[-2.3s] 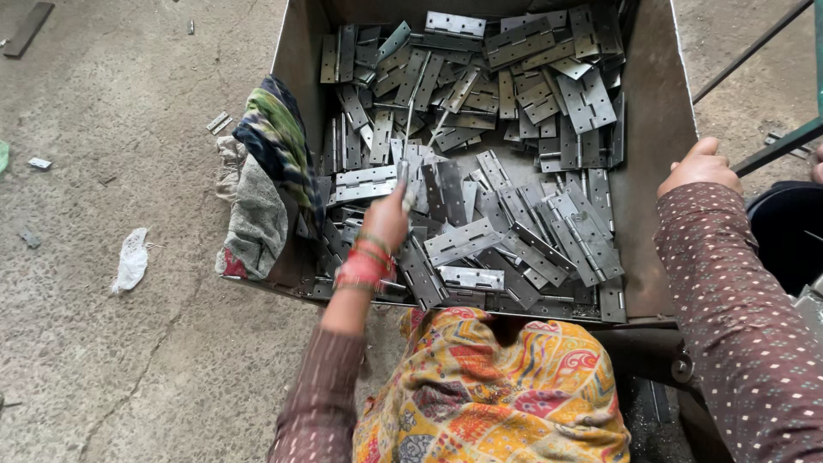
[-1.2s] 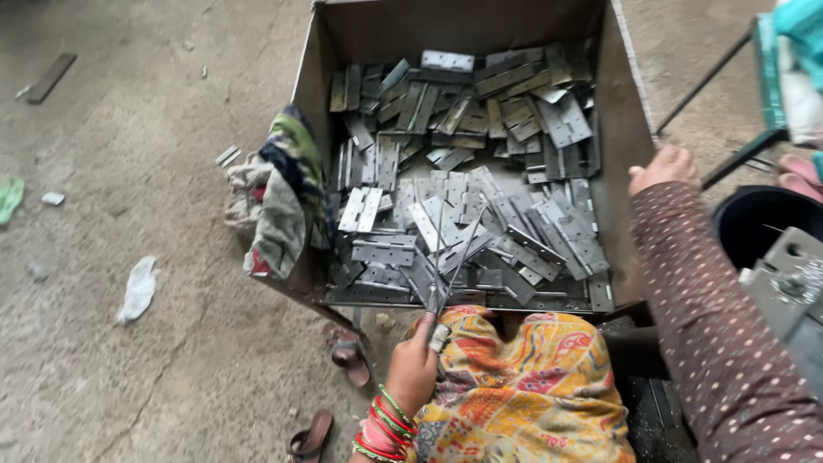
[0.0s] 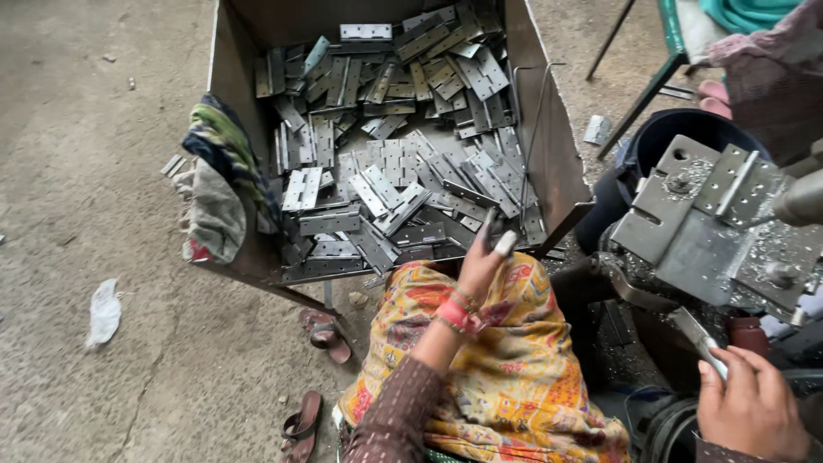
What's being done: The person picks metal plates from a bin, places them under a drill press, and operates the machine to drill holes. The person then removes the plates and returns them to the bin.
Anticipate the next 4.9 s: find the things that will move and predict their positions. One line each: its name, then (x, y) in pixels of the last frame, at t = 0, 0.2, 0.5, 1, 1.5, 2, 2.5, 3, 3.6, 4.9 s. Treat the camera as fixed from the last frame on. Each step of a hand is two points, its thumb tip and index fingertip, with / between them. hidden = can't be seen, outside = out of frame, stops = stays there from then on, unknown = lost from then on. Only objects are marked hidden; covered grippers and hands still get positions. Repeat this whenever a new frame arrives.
bent wire hook rod: (527, 144) (522, 136) (514, 125) (500, 59) (520, 69) (546, 83) stops
silver steel hinge: (374, 190) (374, 190) (374, 190) (374, 190) (374, 190) (374, 190) (374, 190) (362, 177) (357, 191) (605, 230)
left hand: (508, 242)/(493, 215) (525, 205)/(498, 182) (528, 200)/(509, 173) (525, 149)/(513, 113) (536, 65)/(534, 43) (358, 205)/(337, 200) (363, 185)/(339, 164) (379, 194)/(343, 180) (359, 202)/(332, 201) (570, 234)/(560, 204)
right hand: (711, 371)/(720, 370) (709, 368)/(718, 366) (706, 371)/(719, 355) (699, 367)/(713, 352) (698, 360)/(708, 346) (695, 349)/(703, 341) (669, 343)/(677, 322) (706, 343)/(722, 336) (704, 365)/(714, 350) (716, 356)/(719, 343)

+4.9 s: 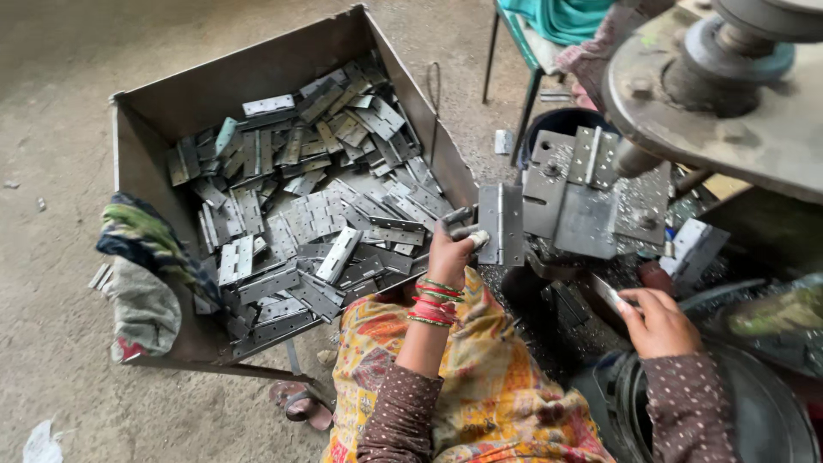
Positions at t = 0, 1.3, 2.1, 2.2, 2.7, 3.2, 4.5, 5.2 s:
silver steel hinge: (500, 225) (575, 212) (572, 212) (573, 205) (576, 197) (584, 184) (579, 255) (563, 224)
metal drill press lever handle: (610, 295) (584, 322) (584, 322) (593, 310) (583, 324) (580, 333) (595, 315) (597, 312)
left hand: (480, 237)/(466, 214) (566, 251)/(561, 231) (565, 247)/(562, 228) (571, 239)/(563, 226) (569, 241)/(564, 234) (572, 229)/(569, 226) (587, 269)/(589, 257) (575, 257)/(557, 221)
right hand: (623, 305)/(623, 294) (583, 351)/(604, 342) (579, 342)/(600, 339) (590, 338)/(612, 339) (576, 351)/(594, 350) (574, 357)/(594, 354) (612, 318)/(637, 311) (610, 324)/(629, 315)

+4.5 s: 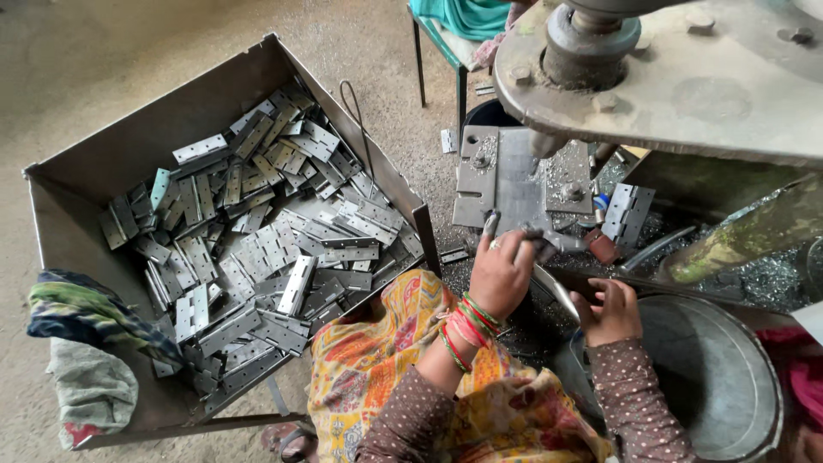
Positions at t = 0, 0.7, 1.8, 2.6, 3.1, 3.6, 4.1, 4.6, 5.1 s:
silver steel hinge: (530, 237) (511, 207) (519, 190) (520, 174) (521, 165) (525, 152) (519, 150) stops
dark steel hinge: (347, 250) (347, 250) (347, 250) (347, 250) (347, 250) (347, 250) (347, 250) (344, 251) (360, 212)
metal drill press lever handle: (557, 292) (558, 288) (550, 306) (554, 304) (549, 313) (561, 300) (573, 297) (568, 295) (563, 288)
left hand: (532, 251)/(531, 239) (524, 240)/(500, 209) (518, 226)/(510, 205) (518, 213)/(512, 201) (518, 205)/(516, 199) (519, 192)/(519, 188) (403, 243)/(402, 237) (341, 247)/(344, 229) (353, 222)/(353, 211)
right hand: (572, 291)/(595, 280) (572, 298)/(588, 286) (551, 326)/(570, 326) (551, 331)/(567, 331) (549, 331)/(567, 328) (559, 326)/(580, 320) (576, 320)/(595, 333) (589, 296)/(605, 291) (581, 291)/(596, 279)

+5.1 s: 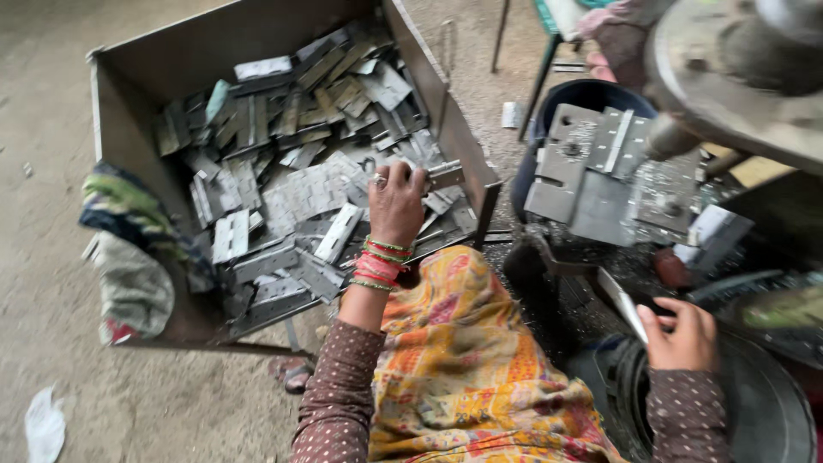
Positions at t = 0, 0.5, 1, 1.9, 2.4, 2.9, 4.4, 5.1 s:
dark steel hinge: (431, 179) (571, 204) (596, 216) (601, 204) (602, 185) (612, 157) (609, 151) (608, 169)
metal drill press lever handle: (622, 304) (616, 306) (614, 305) (606, 303) (589, 323) (597, 312) (590, 308) (606, 306)
left hand: (418, 188)/(422, 176) (571, 232)/(575, 209) (611, 249)/(583, 218) (587, 238)/(584, 218) (586, 228)/(583, 217) (592, 204)/(588, 200) (584, 195)/(581, 194) (600, 216)/(586, 212)
right hand: (643, 311)/(662, 303) (636, 318)/(651, 308) (632, 319)/(646, 311) (602, 330)/(628, 331) (583, 347)/(602, 348) (585, 337)/(600, 342) (582, 334)/(605, 337) (620, 319)/(643, 307)

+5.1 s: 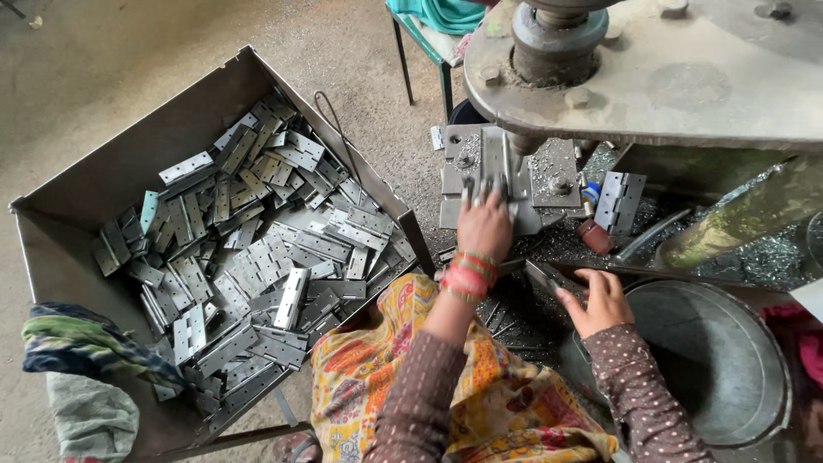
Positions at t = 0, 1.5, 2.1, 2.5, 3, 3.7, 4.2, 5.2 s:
dark steel hinge: (504, 165) (515, 190) (509, 175) (509, 178) (512, 155) (512, 142) stops
shiny folded steel hinge: (292, 298) (292, 298) (292, 298) (292, 298) (292, 298) (292, 298) (269, 306) (275, 298)
metal drill press lever handle: (550, 287) (559, 293) (558, 288) (554, 304) (553, 300) (561, 299) (574, 289) (555, 289)
left hand: (512, 207)/(502, 207) (511, 220)/(503, 202) (508, 210)/(501, 197) (507, 214)/(501, 200) (507, 202)/(506, 196) (514, 213)/(514, 212) (309, 298)/(290, 293) (295, 302)/(290, 294)
right hand: (564, 295)/(583, 277) (564, 315)/(584, 292) (560, 318)/(584, 310) (553, 326)/(573, 317) (550, 326)/(571, 321) (562, 325)/(581, 325) (587, 287)/(606, 277) (574, 304)/(588, 297)

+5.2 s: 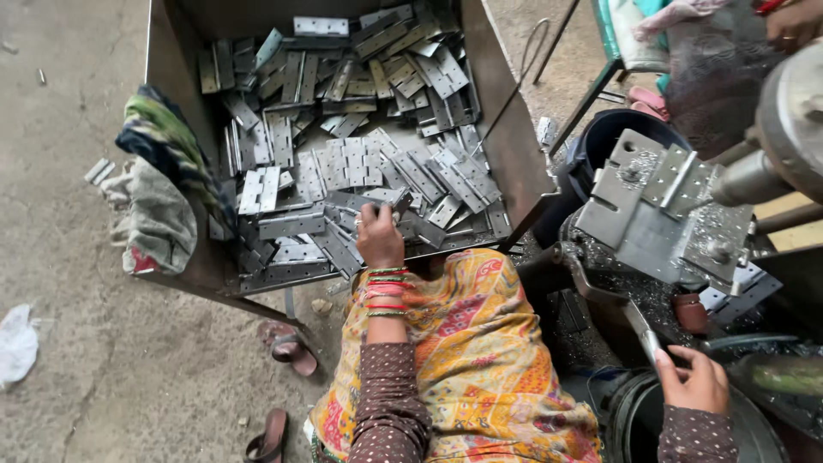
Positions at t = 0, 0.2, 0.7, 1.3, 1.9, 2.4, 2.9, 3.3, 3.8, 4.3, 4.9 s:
dark steel hinge: (678, 180) (678, 180) (678, 180) (678, 180) (678, 180) (696, 151) hidden hidden hidden hidden hidden
shiny folded steel hinge: (386, 206) (423, 198) (582, 210) (706, 249) (693, 234) (700, 210) (696, 216) (708, 195) (705, 176) (706, 177) (704, 212)
metal drill press lever handle: (644, 333) (652, 334) (657, 335) (653, 339) (609, 345) (636, 332) (629, 340) (616, 342) (621, 343) (614, 340) (650, 336)
left hand: (391, 218)/(391, 208) (406, 211)/(411, 199) (531, 221)/(543, 203) (671, 298)/(655, 256) (652, 265)/(648, 246) (663, 239)/(659, 220) (655, 256)/(647, 251) (658, 239)/(655, 229) (656, 214)/(651, 211) (652, 214)/(646, 218) (663, 254)/(650, 250)
right hand: (660, 357)/(674, 357) (667, 356)/(680, 354) (661, 356)/(675, 352) (654, 354)/(671, 351) (600, 365)/(619, 369) (623, 355)/(644, 359) (616, 366)/(641, 371) (603, 367)/(622, 369) (612, 362)/(633, 366) (604, 361)/(619, 367) (674, 344)/(695, 340)

